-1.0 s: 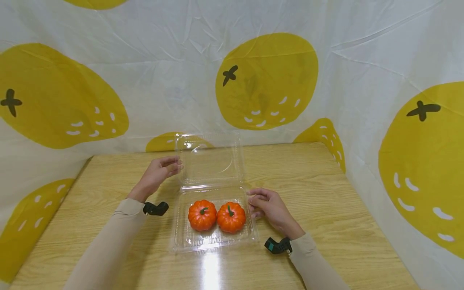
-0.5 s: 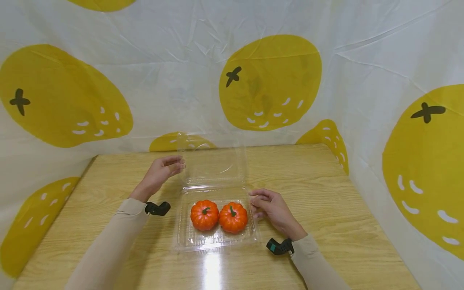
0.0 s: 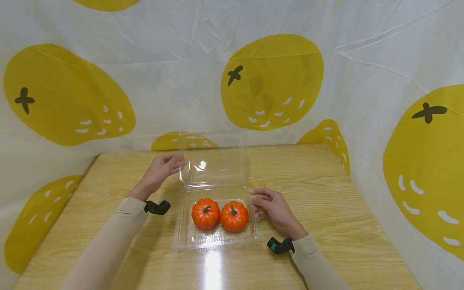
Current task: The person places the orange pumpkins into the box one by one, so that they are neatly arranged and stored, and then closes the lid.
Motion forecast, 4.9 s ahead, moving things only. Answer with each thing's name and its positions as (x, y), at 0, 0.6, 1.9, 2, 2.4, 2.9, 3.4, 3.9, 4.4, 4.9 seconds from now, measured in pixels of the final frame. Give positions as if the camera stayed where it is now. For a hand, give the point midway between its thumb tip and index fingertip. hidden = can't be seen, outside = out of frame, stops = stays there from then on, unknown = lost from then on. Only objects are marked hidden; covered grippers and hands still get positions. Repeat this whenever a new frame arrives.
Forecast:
left hand: (185, 155) (180, 150) (178, 153) (179, 154) (180, 158) (183, 170) (188, 177) (190, 179) (188, 183) (188, 190)

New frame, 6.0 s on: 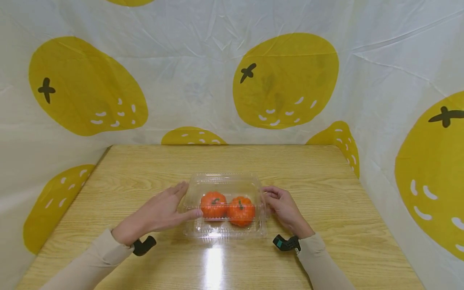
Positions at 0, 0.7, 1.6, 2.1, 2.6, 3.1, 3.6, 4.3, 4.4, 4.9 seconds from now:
left hand: (197, 197) (199, 201) (199, 203) (200, 207) (192, 201) (183, 204) (188, 221) (191, 234) stops
right hand: (265, 195) (266, 193) (268, 210) (268, 217) (267, 216) (267, 216) (267, 214) (267, 215) (267, 216) (266, 222)

